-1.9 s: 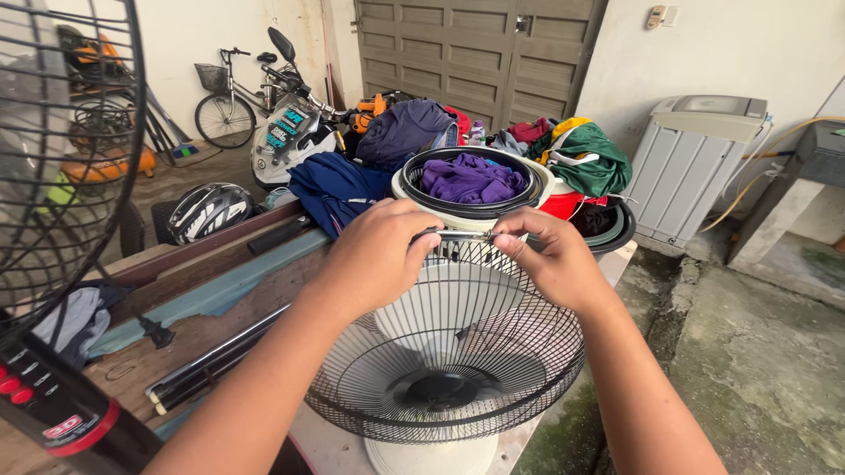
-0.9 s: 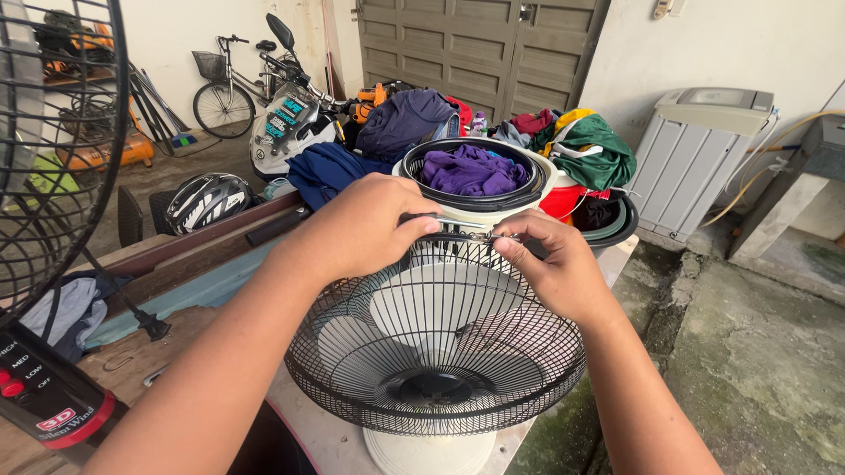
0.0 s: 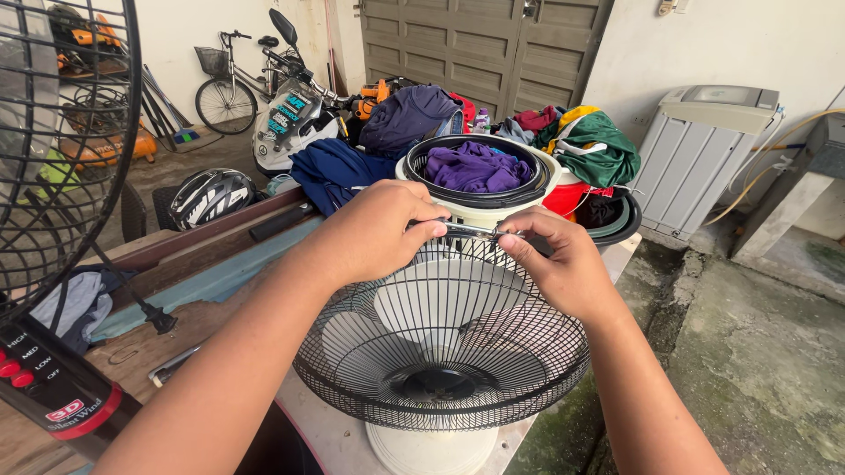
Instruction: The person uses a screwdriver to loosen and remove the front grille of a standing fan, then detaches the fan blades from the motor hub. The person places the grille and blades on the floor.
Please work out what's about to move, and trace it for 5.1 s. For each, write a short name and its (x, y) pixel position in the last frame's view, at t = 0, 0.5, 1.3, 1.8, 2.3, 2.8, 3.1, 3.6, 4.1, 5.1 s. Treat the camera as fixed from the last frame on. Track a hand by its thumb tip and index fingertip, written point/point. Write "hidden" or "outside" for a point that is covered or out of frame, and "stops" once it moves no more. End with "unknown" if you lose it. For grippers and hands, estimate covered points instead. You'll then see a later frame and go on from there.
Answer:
left hand: (442, 231)/(446, 219) (436, 232)/(423, 236) (438, 229)/(435, 228) (442, 230)/(440, 229) (439, 235)/(432, 223) (442, 241)/(428, 217) (445, 230)/(432, 231) (443, 234)/(432, 223) (445, 249)/(436, 220) (438, 232)/(426, 221)
right hand: (503, 242)/(502, 235) (501, 243)/(501, 236) (502, 246)/(503, 239) (459, 238)/(466, 233) (463, 231)/(470, 230) (463, 234)/(467, 232) stops

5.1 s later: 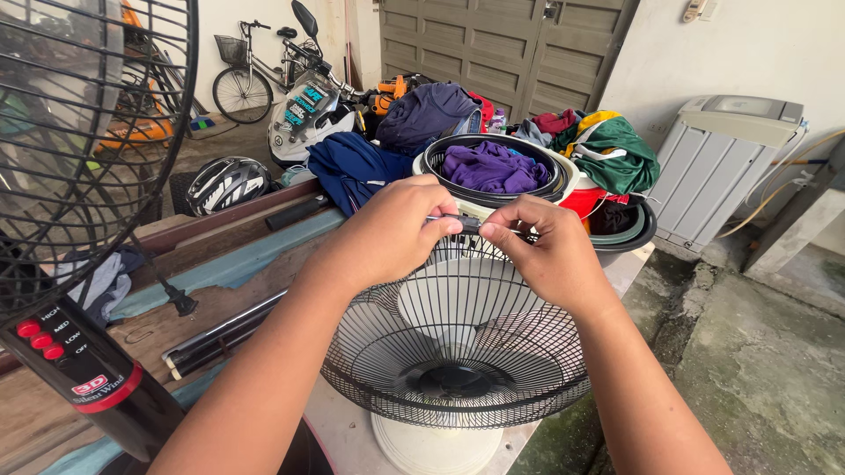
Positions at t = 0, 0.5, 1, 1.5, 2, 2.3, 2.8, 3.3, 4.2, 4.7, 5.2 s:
left hand: (462, 226)/(449, 214) (467, 247)/(455, 214) (467, 226)/(456, 221) (462, 231)/(454, 212) (458, 239)/(448, 221) (463, 235)/(454, 216) (470, 245)/(457, 218) (459, 229)/(448, 216) (459, 224)/(455, 217) (461, 238)/(449, 221) (462, 231)/(454, 222)
right hand: (485, 233)/(493, 230) (488, 234)/(493, 231) (485, 235)/(493, 230) (484, 231)/(488, 230) (485, 237)/(488, 233) (554, 248)/(548, 236) (552, 243)/(548, 242) (548, 239)/(544, 242) (546, 240)/(542, 244) stops

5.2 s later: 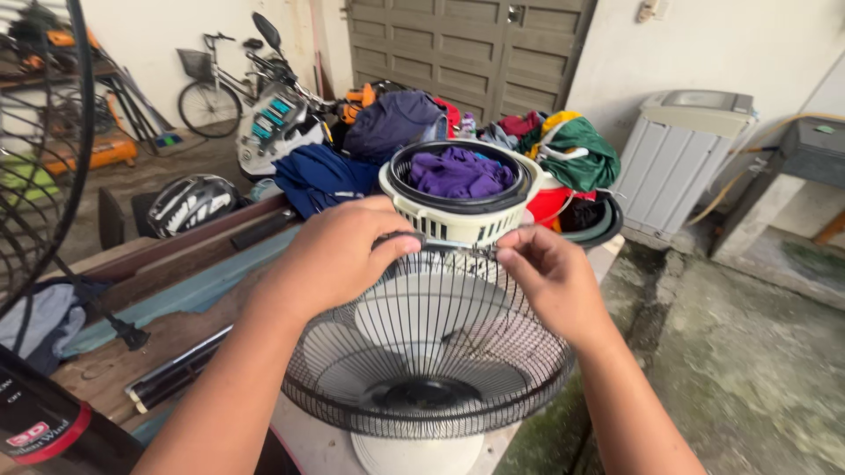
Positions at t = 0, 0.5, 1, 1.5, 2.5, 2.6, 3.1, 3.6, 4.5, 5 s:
left hand: (414, 247)/(407, 237) (414, 250)/(404, 234) (413, 244)/(403, 234) (401, 245)/(394, 228) (398, 247)/(394, 226) (400, 247)/(395, 227) (400, 238)/(395, 235) (401, 242)/(394, 229) (398, 240)/(396, 229) (404, 245)/(398, 231)

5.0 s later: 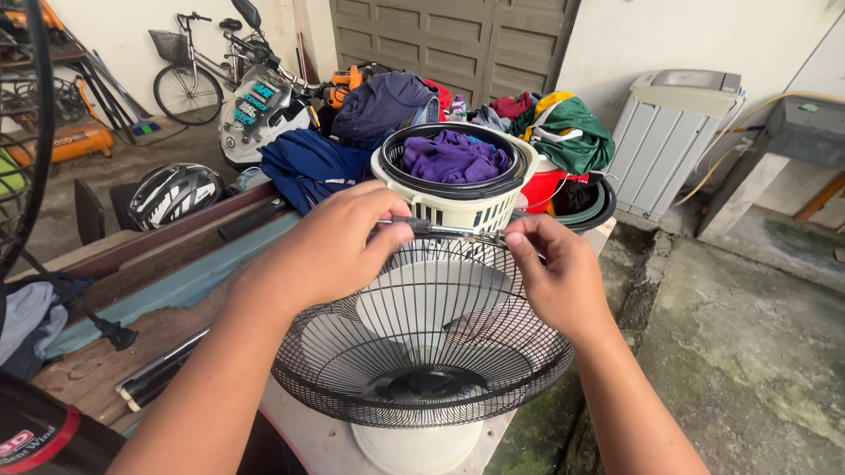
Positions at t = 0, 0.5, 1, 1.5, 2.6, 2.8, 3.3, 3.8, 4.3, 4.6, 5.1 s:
left hand: (407, 233)/(399, 219) (407, 225)/(398, 224) (404, 228)/(393, 220) (403, 234)/(395, 217) (419, 244)/(401, 223) (414, 238)/(399, 223) (412, 251)/(399, 216) (412, 236)/(398, 228) (413, 233)/(402, 229) (420, 250)/(408, 214) (419, 227)/(410, 226)
right hand: (510, 236)/(508, 238) (509, 233)/(507, 236) (506, 236)/(504, 238) (507, 236)/(503, 237) (512, 234)/(510, 235) (510, 234)/(508, 239) (508, 236)/(506, 238) (507, 238)/(506, 238) (513, 241)/(509, 238) (512, 237)/(511, 243) (504, 245)/(506, 220)

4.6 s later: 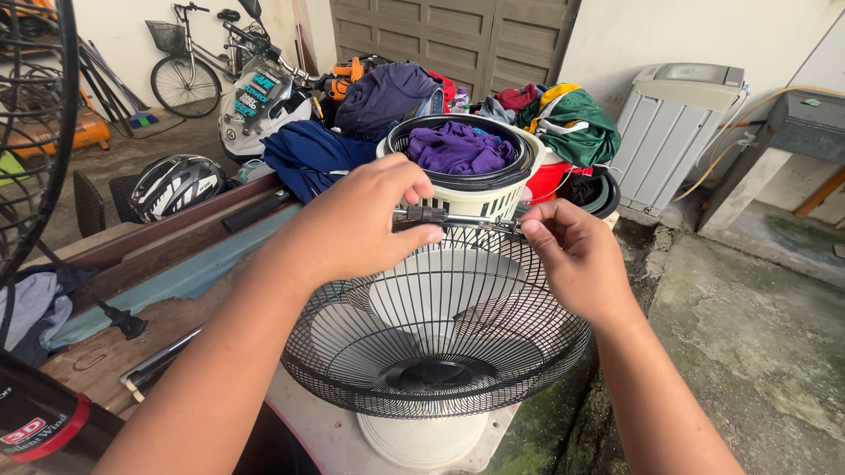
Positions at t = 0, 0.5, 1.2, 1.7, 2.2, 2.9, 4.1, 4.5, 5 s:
left hand: (439, 234)/(425, 198) (436, 211)/(426, 211) (437, 226)/(422, 207) (436, 217)/(423, 216) (441, 226)/(429, 206) (441, 221)/(424, 215) (426, 219)/(423, 205) (429, 212)/(422, 213) (432, 219)/(428, 214)
right hand: (527, 224)/(525, 230) (519, 230)/(521, 207) (510, 226)/(513, 222) (473, 225)/(478, 219) (469, 218)/(479, 219) (463, 216)/(467, 212) (434, 224)/(442, 205) (441, 218)/(446, 212) (444, 226)/(456, 211)

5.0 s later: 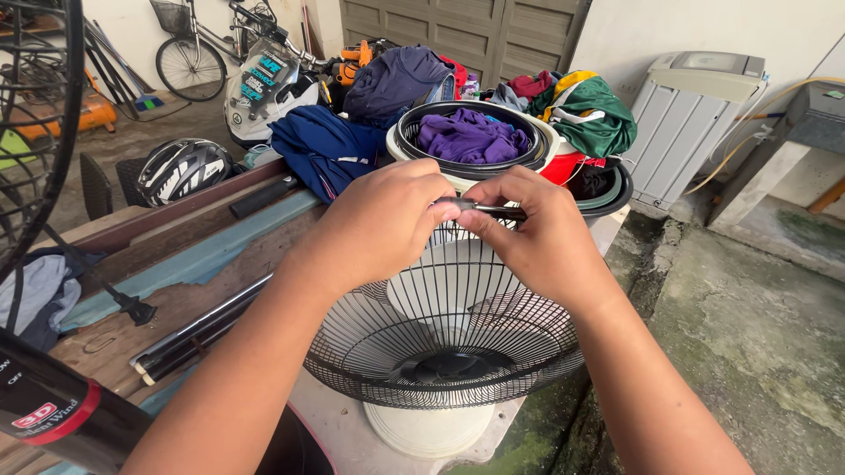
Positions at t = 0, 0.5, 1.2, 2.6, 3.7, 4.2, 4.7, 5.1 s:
left hand: (450, 211)/(445, 206) (450, 218)/(448, 200) (450, 217)/(447, 203) (443, 222)/(434, 202) (458, 226)/(446, 203) (454, 224)/(443, 208) (468, 217)/(453, 207) (477, 214)/(462, 204)
right hand: (462, 218)/(475, 203) (460, 209)/(465, 201) (478, 220)/(482, 202) (544, 221)/(542, 221) (552, 222)/(552, 222) (559, 219)/(559, 220) (556, 221)/(555, 220) (562, 218)/(563, 221)

